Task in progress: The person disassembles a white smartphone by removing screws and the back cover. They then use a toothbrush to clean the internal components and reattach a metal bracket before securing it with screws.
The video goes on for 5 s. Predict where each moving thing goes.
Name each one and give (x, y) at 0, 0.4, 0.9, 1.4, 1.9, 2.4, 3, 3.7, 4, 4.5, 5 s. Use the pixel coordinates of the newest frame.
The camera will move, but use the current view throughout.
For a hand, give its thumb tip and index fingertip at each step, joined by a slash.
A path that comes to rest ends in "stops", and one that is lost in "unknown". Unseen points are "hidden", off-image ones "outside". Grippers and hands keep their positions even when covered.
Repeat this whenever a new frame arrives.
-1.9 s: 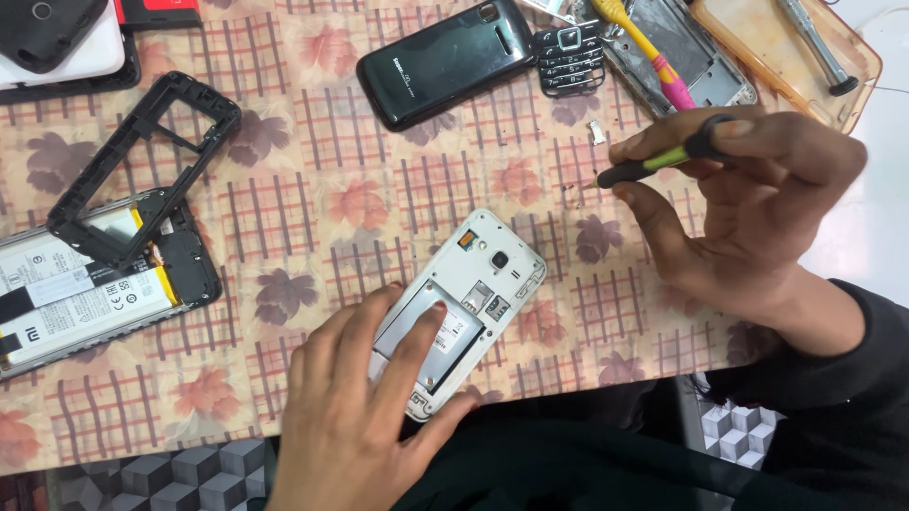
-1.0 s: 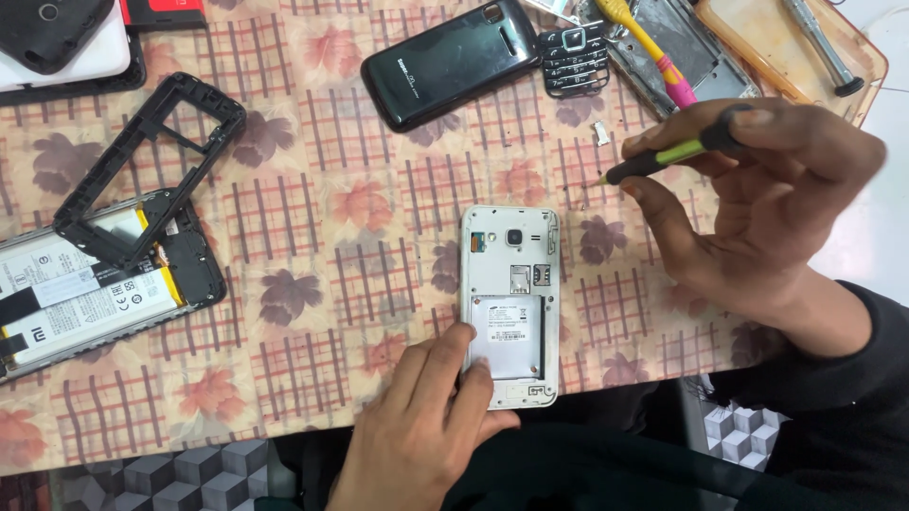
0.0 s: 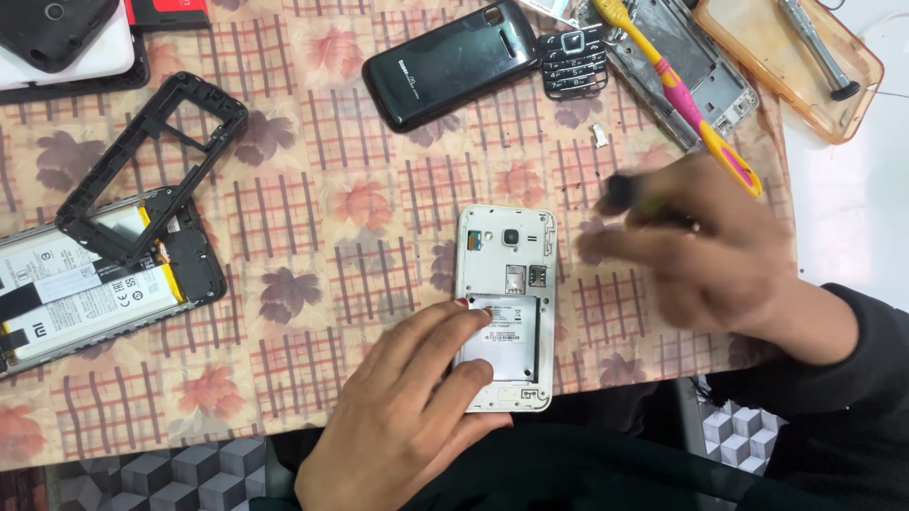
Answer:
black and green screwdriver: (653, 210) (569, 254) (573, 262) (561, 259) (536, 274) (544, 298) (569, 312) (821, 47) (819, 22) (753, 41) (538, 181)
white phone back housing: (507, 305) (514, 299) (514, 298) (517, 278) (501, 290) (502, 299) (514, 296) (710, 86) (738, 61) (686, 58) (707, 58)
L-shaped teal circuit board: hidden (536, 424) hidden hidden hidden (502, 430) (366, 283) stops
left hand: (508, 436)/(482, 375) (531, 424)/(491, 364) (533, 420)/(496, 353) (508, 449)/(513, 432) (548, 326)/(547, 300) (466, 463)/(471, 443) (372, 295)/(339, 252) (496, 410)/(475, 356) (506, 391)/(484, 358) (501, 392)/(482, 352) (518, 380)/(481, 331)
right hand: (629, 229)/(598, 241) (557, 326)/(536, 280) (579, 379)/(541, 298) (547, 318)/(536, 287) (528, 328)/(524, 296) (563, 405)/(532, 320) (593, 381)/(564, 341) (841, 166)/(778, 123) (828, 117)/(803, 70) (781, 112)/(742, 80) (524, 282)/(504, 192)

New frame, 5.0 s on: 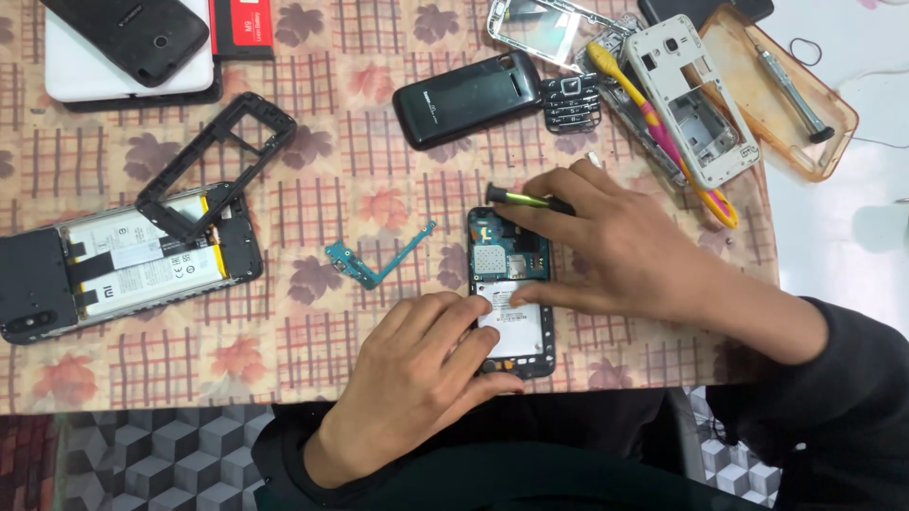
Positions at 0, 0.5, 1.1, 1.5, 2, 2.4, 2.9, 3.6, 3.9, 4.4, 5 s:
black and green screwdriver: (543, 203) (545, 187) (604, 196) (576, 212) (628, 199) (590, 183) (577, 196) (550, 234) (548, 230) (551, 225) (550, 234)
black phone midframe with white label: (511, 292) (511, 292) (511, 292) (511, 292) (511, 292) (509, 303) (497, 325) (488, 309) (508, 315) (514, 317) (476, 317)
teal phone motherboard: (510, 248) (514, 249) (570, 268) (583, 264) (649, 253) (644, 241) stops
left hand: (515, 387)/(483, 338) (519, 393)/(485, 342) (518, 407)/(488, 340) (517, 404)/(486, 344) (512, 405)/(492, 354) (493, 413)/(465, 353) (457, 431)/(436, 367) (430, 388)/(408, 353) (485, 429)/(439, 386) (512, 437)/(479, 404) (475, 430)/(432, 412)
right hand: (526, 295)/(511, 212) (527, 292)/(509, 206) (600, 242)/(600, 222) (583, 305)/(548, 241) (639, 303)/(621, 230) (580, 242)/(558, 212) (555, 281)/(526, 209) (554, 296)/(563, 283) (556, 300)/(534, 271) (546, 302)/(529, 274) (548, 296)/(521, 262)

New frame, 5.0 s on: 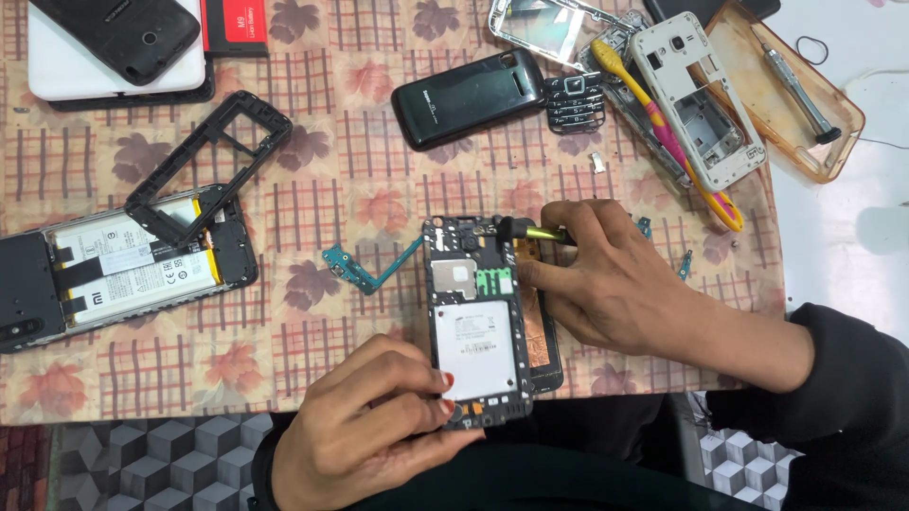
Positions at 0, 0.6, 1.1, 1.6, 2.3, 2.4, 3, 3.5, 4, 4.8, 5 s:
black and green screwdriver: (551, 234) (568, 225) (567, 237) (618, 215) (611, 272) (613, 293) (597, 311) (659, 269) (616, 281) (603, 293) (601, 293)
black phone midframe with white label: (477, 321) (446, 318) (340, 209) (333, 196) (333, 196) (333, 196) (369, 242) (525, 305) (524, 316) (510, 310) (511, 309)
phone display with copper backing: (523, 305) (523, 305) (523, 305) (504, 316) (501, 310) (501, 310) (501, 310) (501, 310) (501, 310) hidden hidden
left hand: (475, 435)/(432, 418) (447, 425)/(399, 415) (381, 298)/(350, 298) (500, 364)/(464, 322) (468, 328)/(455, 304) (424, 294)/(392, 274) (415, 325)/(374, 297) (541, 438)/(514, 383) (528, 436)/(508, 387) (528, 429)/(510, 363) (533, 426)/(507, 372)
right hand: (549, 298)/(521, 263) (554, 282)/(518, 225) (547, 293)/(559, 248) (598, 303)/(602, 254) (589, 273)/(587, 240) (578, 284)/(587, 264) (569, 284)/(537, 255) (606, 240)/(599, 239) (578, 265)/(575, 239) (559, 283)/(550, 249) (558, 282)/(549, 247)

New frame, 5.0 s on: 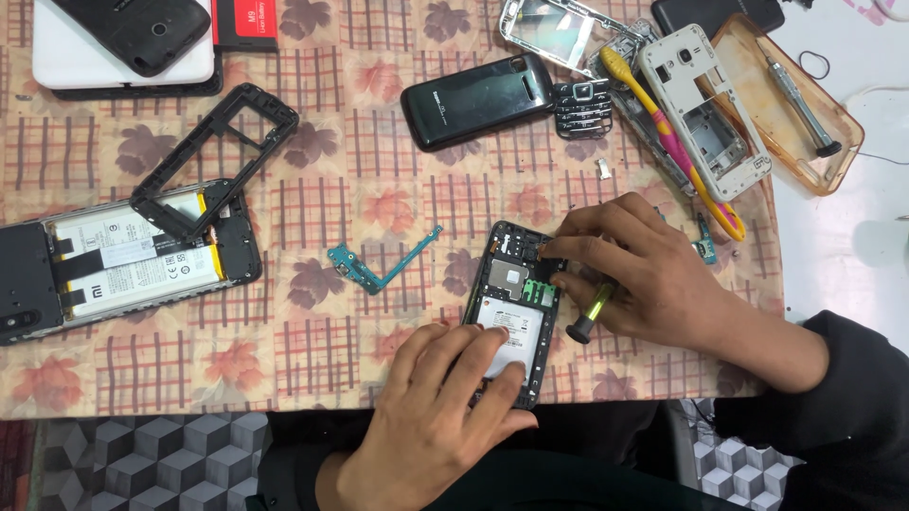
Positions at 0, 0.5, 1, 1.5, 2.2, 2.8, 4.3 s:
black and green screwdriver: (601, 298) (597, 297) (593, 297) (588, 311) (634, 306) (733, 266) (567, 296)
black phone midframe with white label: (511, 312) (505, 314) (505, 312) (504, 310) (515, 316) (520, 315) (530, 316)
teal phone motherboard: (679, 238) (679, 238) (679, 238) (679, 238) (679, 238) (679, 238) (527, 266)
left hand: (530, 430)/(505, 375) (504, 417)/(505, 384) (519, 442)/(508, 440) (526, 460)/(536, 408) (502, 313)/(497, 268) (511, 308)/(488, 257) (536, 430)/(509, 352)
right hand: (558, 286)/(551, 251) (559, 285)/(548, 251) (559, 281)/(545, 250) (563, 288)/(545, 265) (608, 293)/(594, 268) (679, 277)/(646, 208) (552, 315)/(520, 274)

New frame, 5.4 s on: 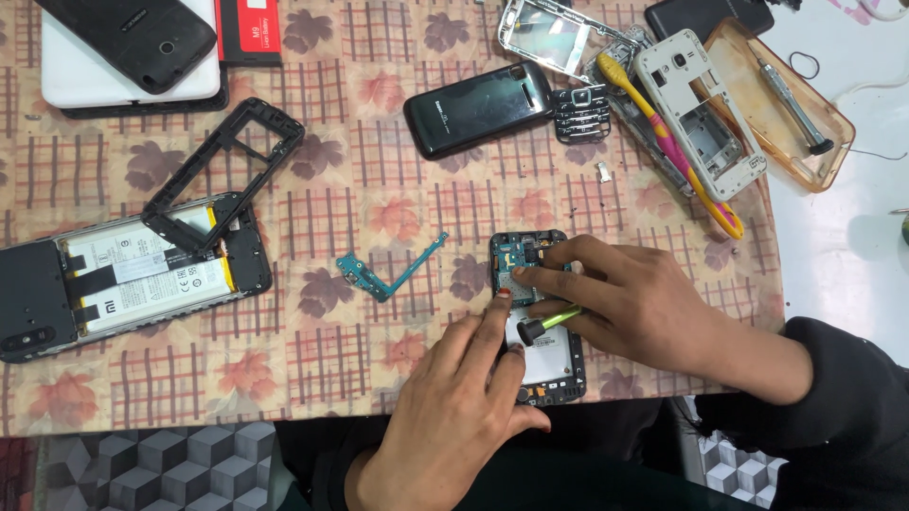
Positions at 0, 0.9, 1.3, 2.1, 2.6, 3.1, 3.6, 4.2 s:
black and green screwdriver: (565, 315) (656, 260) (625, 254) (638, 222) (605, 190) stops
black phone midframe with white label: (538, 318) (538, 318) (538, 318) (538, 318) (521, 318) (519, 323) (526, 327) (519, 329)
teal phone motherboard: (528, 270) (528, 272) (528, 272) (528, 272) (523, 272) (527, 272) (523, 276) (525, 298)
yellow and pink toothbrush: (668, 142) (668, 142) (668, 142) (668, 142) (673, 157) (553, 291) (540, 311) (640, 390)
left hand: (549, 441)/(508, 366) (546, 439)/(491, 363) (533, 389)/(491, 340) (542, 347)/(514, 286) (495, 316)/(488, 261) (499, 308)/(494, 266) (486, 306)/(485, 272) (536, 344)/(519, 293)
right hand: (549, 321)/(523, 278) (609, 256)/(581, 245) (603, 261)/(574, 246) (624, 226)/(634, 189) (694, 204)/(710, 185) (558, 318)/(562, 240) (555, 316)/(556, 242) (578, 340)/(569, 306)

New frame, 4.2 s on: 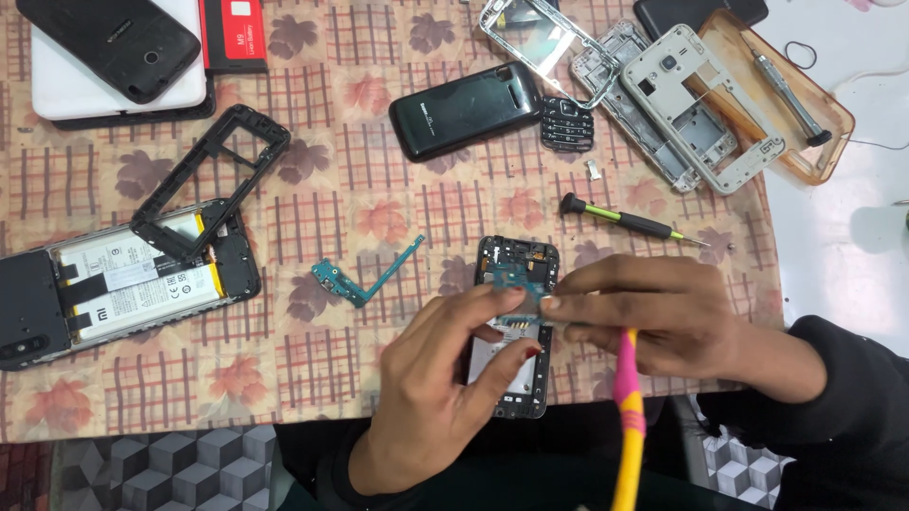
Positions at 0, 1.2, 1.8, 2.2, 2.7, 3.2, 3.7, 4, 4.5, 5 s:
black phone midframe with white label: (511, 329) (511, 327) (498, 240) (495, 250) (491, 268) stops
teal phone motherboard: (517, 298) (482, 313) (360, 264) stops
yellow and pink toothbrush: (628, 390) (519, 326) (589, 288) (628, 287) (627, 312) (644, 227) (637, 216) (608, 239) (599, 218) (586, 241)
left hand: (529, 345)/(510, 293) (481, 350)/(460, 302) (476, 350)/(455, 333) (528, 367)/(520, 338) (515, 378)/(509, 358) (513, 382)/(503, 372) stops
right hand: (573, 339)/(563, 305) (547, 402)/(523, 249) (637, 278)/(588, 241) (693, 285)/(651, 263) (699, 282)/(662, 290) (695, 260)/(671, 258) (690, 246)/(662, 236) (657, 253)/(635, 240) (649, 252)/(629, 220) (635, 282)/(625, 256)

